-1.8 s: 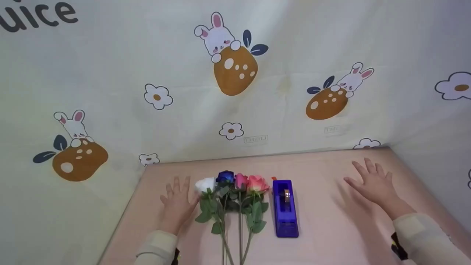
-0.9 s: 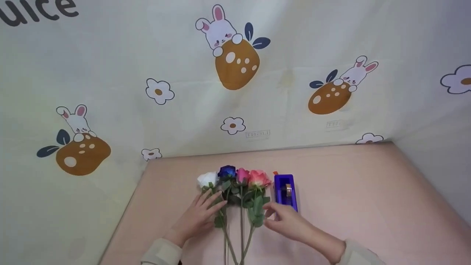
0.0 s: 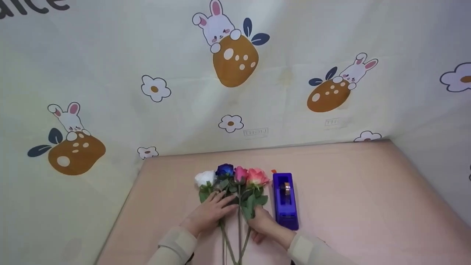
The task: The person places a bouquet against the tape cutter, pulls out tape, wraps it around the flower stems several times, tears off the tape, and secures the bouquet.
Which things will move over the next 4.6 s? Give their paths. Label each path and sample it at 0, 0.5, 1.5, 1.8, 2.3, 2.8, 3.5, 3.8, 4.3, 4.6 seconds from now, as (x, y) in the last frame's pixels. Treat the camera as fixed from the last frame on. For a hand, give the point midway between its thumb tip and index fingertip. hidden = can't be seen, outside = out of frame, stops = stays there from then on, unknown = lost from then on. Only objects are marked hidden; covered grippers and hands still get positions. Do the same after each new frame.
bouquet of artificial roses: (233, 197) (232, 196) (233, 197) (232, 197) (232, 196) (233, 195) (232, 192) (231, 188) stops
left hand: (227, 212) (227, 209) (220, 212) (223, 213) (227, 211) (229, 213) (228, 211) (229, 205) stops
right hand: (245, 216) (245, 219) (244, 209) (239, 211) (229, 217) (232, 218) (231, 217) (231, 212) (232, 210) (232, 206)

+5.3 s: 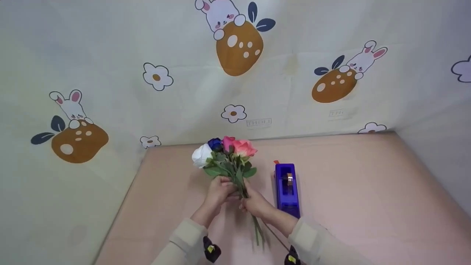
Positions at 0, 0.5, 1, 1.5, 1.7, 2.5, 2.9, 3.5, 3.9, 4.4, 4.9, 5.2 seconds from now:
bouquet of artificial roses: (230, 172) (229, 173) (224, 179) (218, 186) (218, 184) (205, 194) (210, 203) (223, 223) (234, 228) (243, 229) stops
left hand: (231, 186) (241, 192) (247, 198) (248, 200) (247, 199) (238, 200) (245, 211) (261, 228) (271, 235) (278, 238) stops
right hand: (240, 191) (242, 187) (242, 190) (243, 193) (241, 193) (245, 211) (251, 216) (272, 233) (282, 240) (291, 237) stops

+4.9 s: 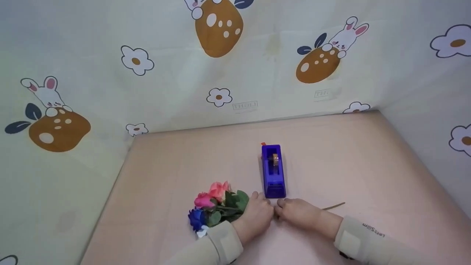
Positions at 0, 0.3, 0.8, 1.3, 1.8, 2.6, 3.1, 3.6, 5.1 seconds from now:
bouquet of artificial roses: (227, 208) (227, 208) (227, 207) (244, 210) stops
left hand: (265, 215) (266, 214) (268, 212) (248, 175) (239, 148) (265, 162) stops
right hand: (276, 215) (276, 216) (277, 215) (293, 175) (287, 154) (282, 170) (277, 186) (277, 201) (275, 191)

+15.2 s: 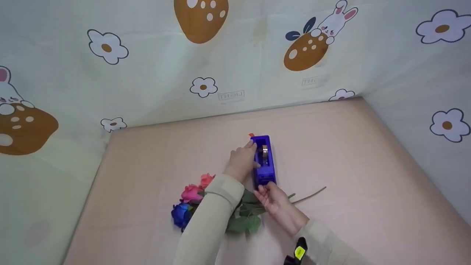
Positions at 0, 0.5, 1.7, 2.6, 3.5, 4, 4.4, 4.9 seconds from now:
strip of clear tape: hidden hidden (267, 181) (269, 180) (273, 189) (275, 194) (269, 196) (270, 195)
right hand: (262, 190) (262, 190) (264, 191) (267, 193) (277, 214) (277, 226) (268, 229) (270, 221)

